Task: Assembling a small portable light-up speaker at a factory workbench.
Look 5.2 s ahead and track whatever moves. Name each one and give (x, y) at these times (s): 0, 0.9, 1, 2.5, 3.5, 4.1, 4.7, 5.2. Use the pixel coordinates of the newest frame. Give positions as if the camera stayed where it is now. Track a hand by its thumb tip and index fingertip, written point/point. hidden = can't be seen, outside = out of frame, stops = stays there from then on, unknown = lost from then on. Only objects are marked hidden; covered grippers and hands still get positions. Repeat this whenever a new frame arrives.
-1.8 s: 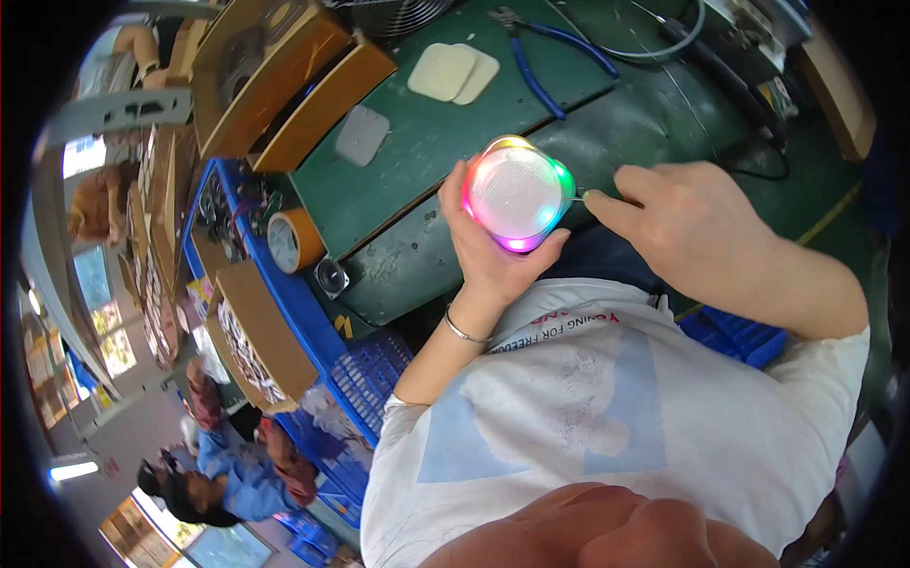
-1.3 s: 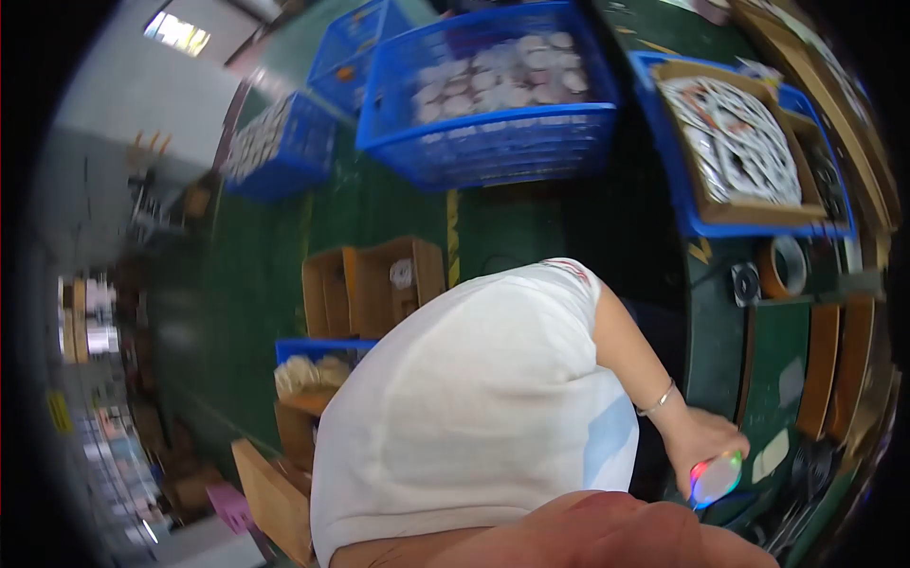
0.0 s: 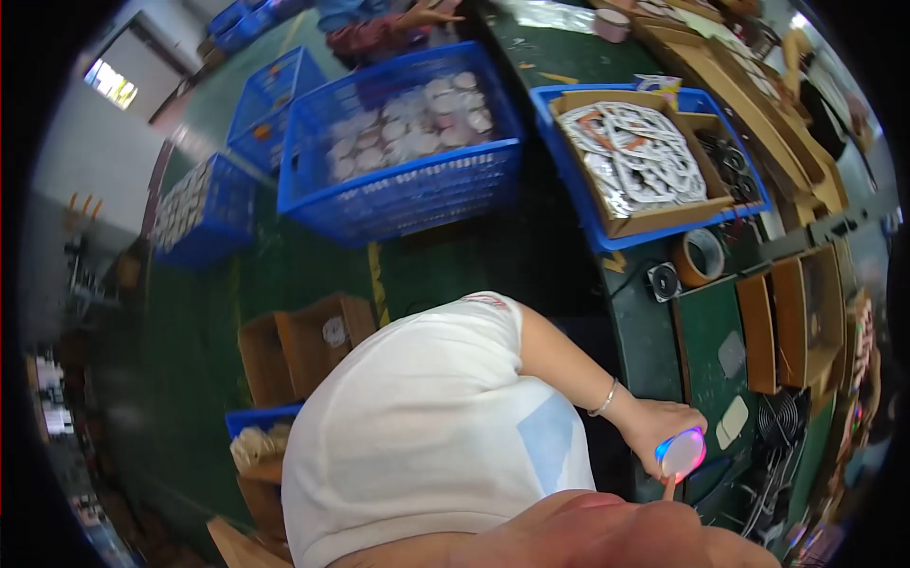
pink light-up speaker: (681, 454) (673, 453) (672, 454) (666, 441) stops
round pink speaker grille: (682, 453) (675, 454) (675, 455) (668, 441) stops
left hand: (648, 479)/(696, 436) (646, 470)/(696, 433) (645, 471)/(696, 434) (637, 460)/(691, 420) (640, 453)/(693, 410) unknown
right hand: (656, 508)/(677, 477) (641, 513)/(670, 480) (642, 514)/(670, 481) (637, 514)/(665, 483) (637, 494)/(671, 466) (641, 516)/(661, 491) (651, 511)/(669, 483) (635, 506)/(659, 480)

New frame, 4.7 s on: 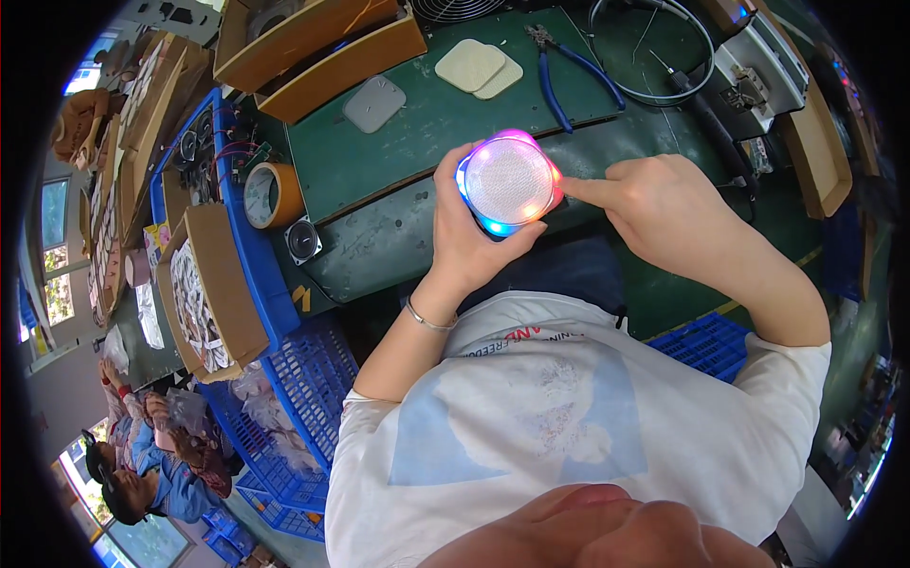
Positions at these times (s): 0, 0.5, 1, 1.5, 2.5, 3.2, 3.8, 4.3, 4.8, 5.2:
pink light-up speaker: (509, 183) (507, 187) (509, 185) (511, 183) (515, 173) (514, 175) (505, 191) (499, 180) (528, 179) (496, 209)
round pink speaker grille: (508, 180) (506, 185) (508, 183) (509, 182) (514, 172) (513, 176) (502, 187) (503, 179) (531, 174) (493, 191)
right hand: (617, 204)/(570, 181) (611, 221)/(566, 194) (598, 215)/(562, 189) (608, 205)/(571, 180) (585, 199)/(559, 172) (585, 205)/(557, 180) (555, 193)/(535, 159) (551, 185)/(527, 134) (576, 209)/(531, 183) (563, 171)/(552, 149)

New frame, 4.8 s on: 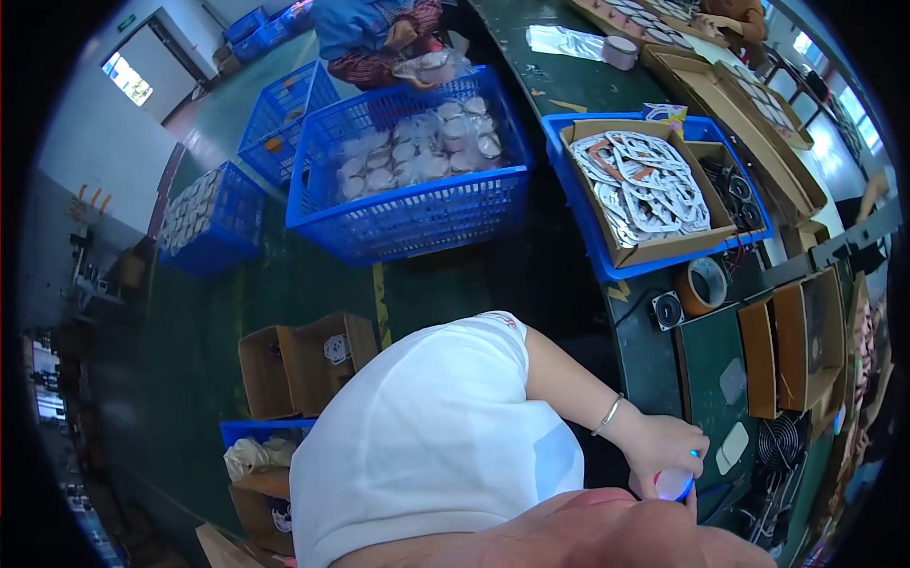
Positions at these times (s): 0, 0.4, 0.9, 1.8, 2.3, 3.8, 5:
pink light-up speaker: (668, 481) (664, 467) (677, 462) (675, 452) (680, 449) (672, 460) (674, 461)
round pink speaker grille: (673, 484) (678, 469) (681, 465) (673, 452) (682, 448) (730, 357) (730, 357)
left hand: (649, 502)/(689, 469) (658, 480)/(697, 454) (655, 490)/(694, 454) (651, 470)/(689, 450) (661, 469)/(690, 443) (651, 485)/(679, 486) (658, 481)/(679, 476)
right hand: (645, 511)/(673, 488) (660, 498)/(672, 489) (655, 488)/(664, 482) (665, 488)/(669, 487) (673, 483)/(676, 483) (690, 506)/(689, 499) (688, 486)/(695, 486)

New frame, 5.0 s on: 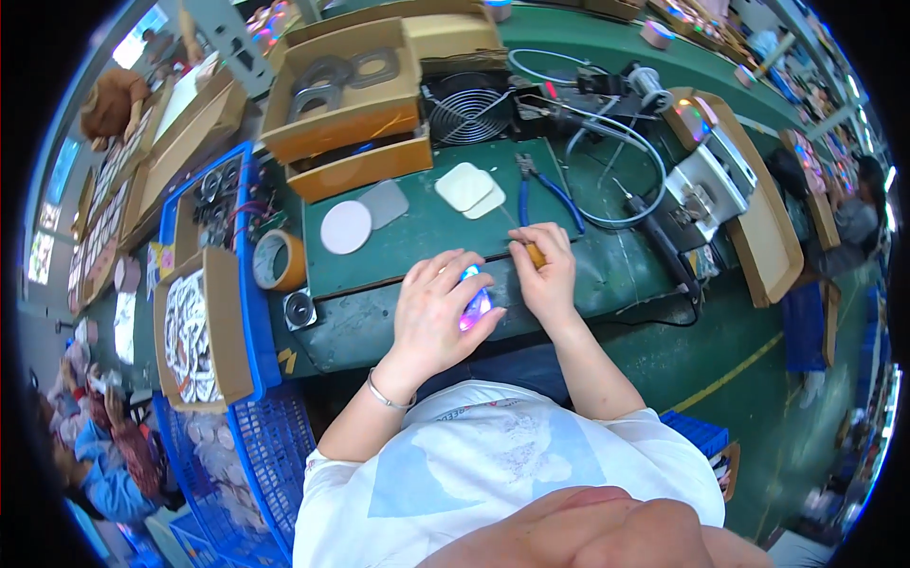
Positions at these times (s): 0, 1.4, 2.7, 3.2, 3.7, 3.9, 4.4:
pink light-up speaker: (464, 295) (465, 299) (395, 322) (470, 307) (480, 296) stops
orange-handled screwdriver: (532, 251) (535, 182) stops
black electric screwdriver: (664, 248) (664, 248) (696, 244) (608, 271) (562, 214) (607, 218) (499, 202)
left hand: (490, 310)/(484, 285) (496, 311)/(491, 280) (365, 354)/(363, 257) (491, 348)/(454, 267) (511, 315)/(478, 249) (510, 309)/(471, 246) (507, 313)/(476, 254)
right hand: (517, 245)/(518, 235) (607, 230)/(600, 214) (751, 279)/(737, 258) (720, 241)/(662, 183) (630, 198)/(541, 182) (717, 248)/(580, 146) (625, 195)/(483, 163)

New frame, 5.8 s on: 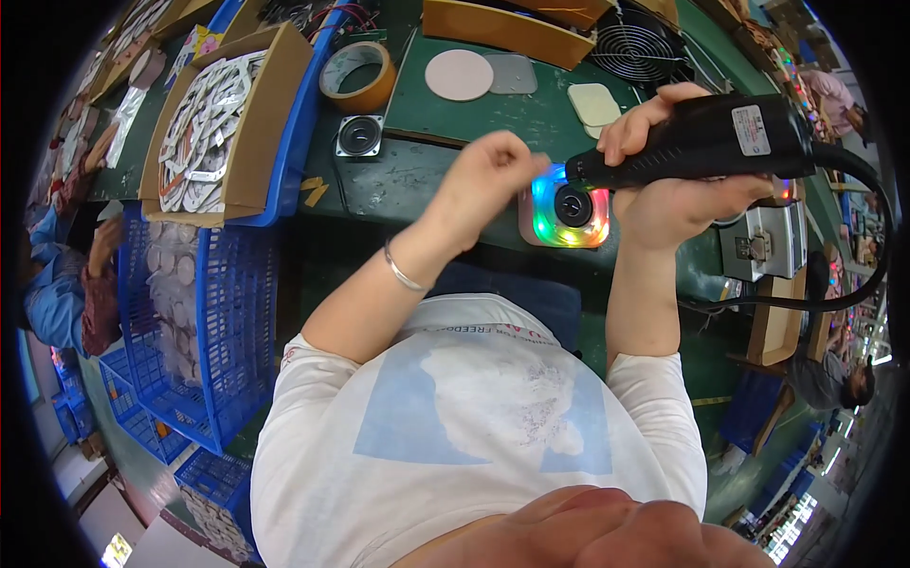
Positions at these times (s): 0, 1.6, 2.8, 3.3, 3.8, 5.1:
black electric screwdriver: (694, 142) (696, 219) (741, 299) (723, 261) stops
left hand: (550, 161)/(534, 167) (552, 150)/(546, 154) (550, 155)/(554, 161) (605, 140)/(635, 183) (673, 332)/(698, 289) (559, 252)/(548, 146)
right hand: (788, 228)/(660, 87) (777, 335)/(676, 162) (757, 299)/(764, 294) (720, 275)/(709, 255) (684, 252)/(670, 221) (536, 243)/(565, 164)

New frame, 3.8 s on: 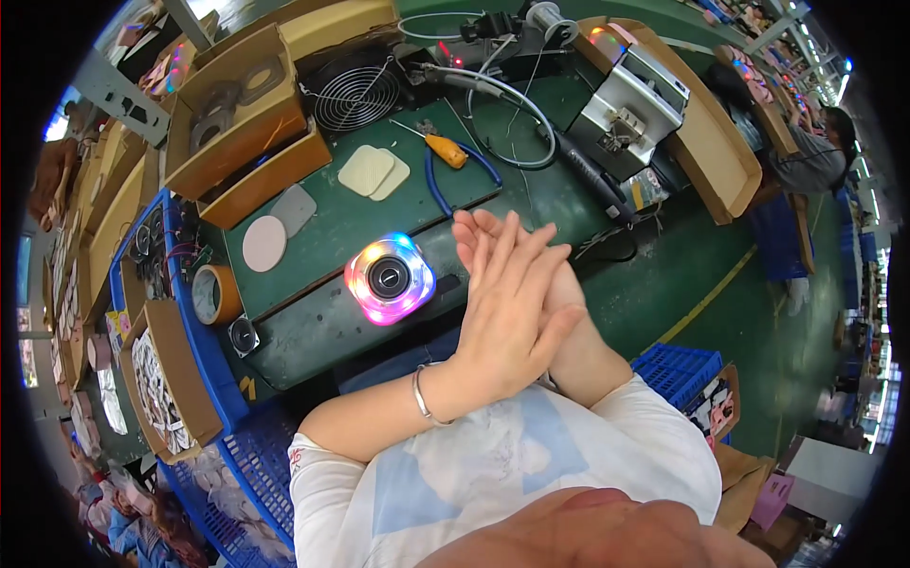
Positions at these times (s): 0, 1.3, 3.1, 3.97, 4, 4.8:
black electric screwdriver: (594, 177) (594, 177) (615, 154) (426, 190) (427, 198) (374, 279)
left hand: (562, 307)/(555, 247) (434, 307)/(353, 242) (434, 313)/(362, 246) stops
right hand: (531, 217)/(490, 206) (402, 321)/(366, 250) (672, 192)/(655, 181) (475, 156)/(431, 174) (505, 160)/(436, 164) (590, 289)/(395, 213)

